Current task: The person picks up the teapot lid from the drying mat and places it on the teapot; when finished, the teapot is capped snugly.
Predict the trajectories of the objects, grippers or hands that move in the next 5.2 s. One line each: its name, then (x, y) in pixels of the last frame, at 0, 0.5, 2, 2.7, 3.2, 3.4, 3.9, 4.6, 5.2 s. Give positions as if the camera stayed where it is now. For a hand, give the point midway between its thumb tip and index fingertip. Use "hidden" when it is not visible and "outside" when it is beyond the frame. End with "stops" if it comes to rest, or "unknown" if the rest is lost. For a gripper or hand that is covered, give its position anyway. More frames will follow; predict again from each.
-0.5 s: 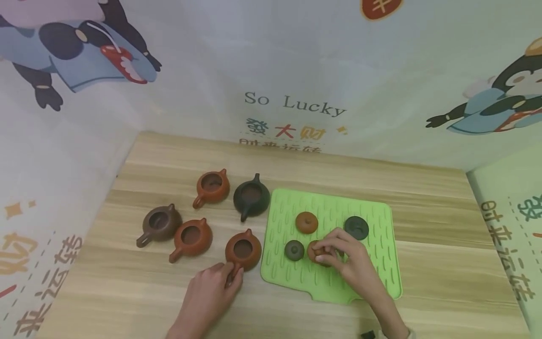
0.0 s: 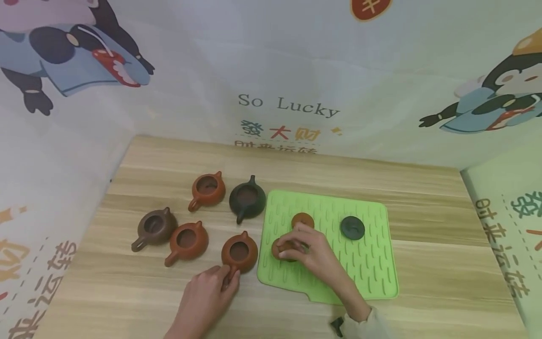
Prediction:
reddish-brown teapot lid: (282, 249) (265, 245) (240, 249) stops
black teapot lid: (352, 228) (352, 228) (352, 228) (352, 228) (352, 228) (352, 228) (352, 228) (351, 228) (325, 216)
left hand: (230, 271) (230, 272) (229, 270) (229, 269) (225, 220) (232, 213) (238, 209) stops
right hand: (271, 246) (253, 242) (230, 245) (260, 239) (349, 225) (351, 224) (346, 222) (340, 224) (316, 213)

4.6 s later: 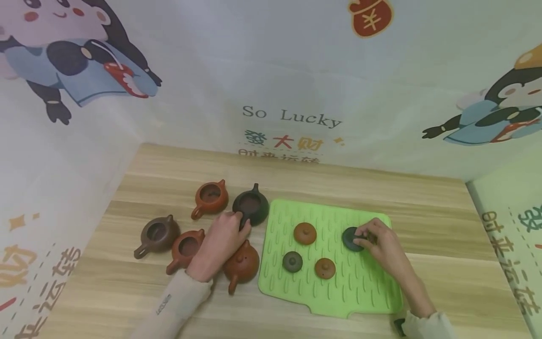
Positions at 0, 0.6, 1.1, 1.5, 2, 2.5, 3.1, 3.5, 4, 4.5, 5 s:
black teapot lid: (354, 239) (328, 227) (312, 223) (303, 220) (295, 219) (283, 214) (272, 205) (261, 202) (252, 202) stops
right hand: (342, 234) (319, 223) (304, 219) (295, 218) (288, 216) (276, 211) (265, 202) (255, 198) (246, 197) stops

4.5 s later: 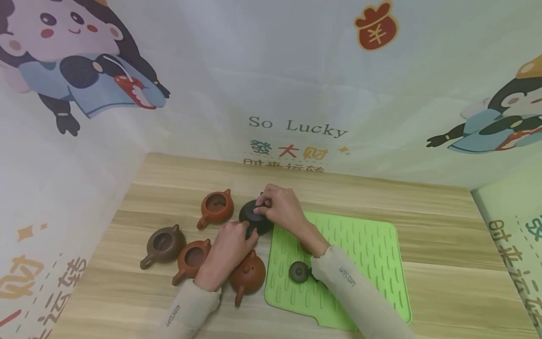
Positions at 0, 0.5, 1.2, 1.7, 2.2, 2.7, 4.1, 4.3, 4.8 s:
reddish-brown teapot lid: (332, 279) (332, 279) (332, 279) (332, 279) (331, 279) (330, 276) (258, 261) (250, 261) (232, 259)
left hand: (247, 229) (246, 229) (187, 240) (184, 260) (189, 264) stops
right hand: (251, 206) (251, 207) (291, 228) (327, 269) (318, 271) (315, 270) (241, 258) (236, 257) (222, 253)

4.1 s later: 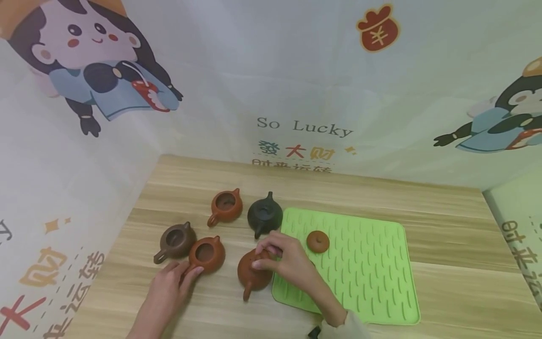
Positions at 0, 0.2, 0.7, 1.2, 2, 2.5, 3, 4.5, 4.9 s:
reddish-brown teapot lid: (265, 257) (258, 257) (240, 255) (229, 250) (219, 245) (211, 246) (206, 249) stops
right hand: (249, 254) (245, 254) (231, 250) (222, 245) (214, 239) (206, 239) (203, 237) (200, 244) (201, 245)

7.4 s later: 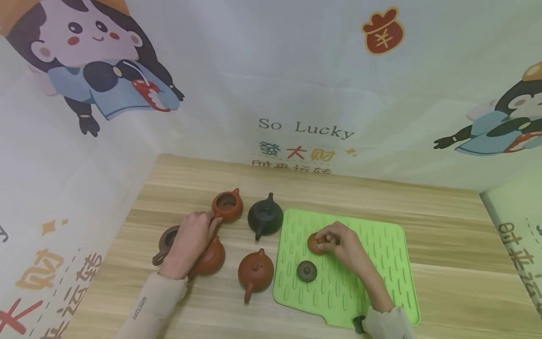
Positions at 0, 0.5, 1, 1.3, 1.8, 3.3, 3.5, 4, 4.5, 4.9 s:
orange-red teapot lid: (318, 243) (307, 240) (278, 230) (270, 228) (262, 222) (237, 208) (234, 206) (229, 205) stops
right hand: (308, 237) (295, 233) (269, 225) (262, 222) (253, 217) (230, 203) (228, 202) (223, 199) stops

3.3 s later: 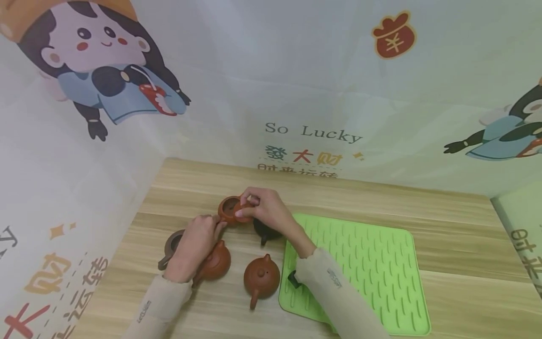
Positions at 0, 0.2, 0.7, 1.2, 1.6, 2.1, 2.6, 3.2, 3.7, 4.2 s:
orange-red teapot lid: (242, 212) (240, 210) (234, 209) stops
left hand: (221, 223) (221, 222) (221, 223) (220, 223) (221, 223) (222, 223) (172, 218) (173, 251) stops
right hand: (235, 207) (233, 206) (228, 203) (226, 201) (225, 201) (226, 201) (277, 224) (302, 270) (303, 267) (297, 270)

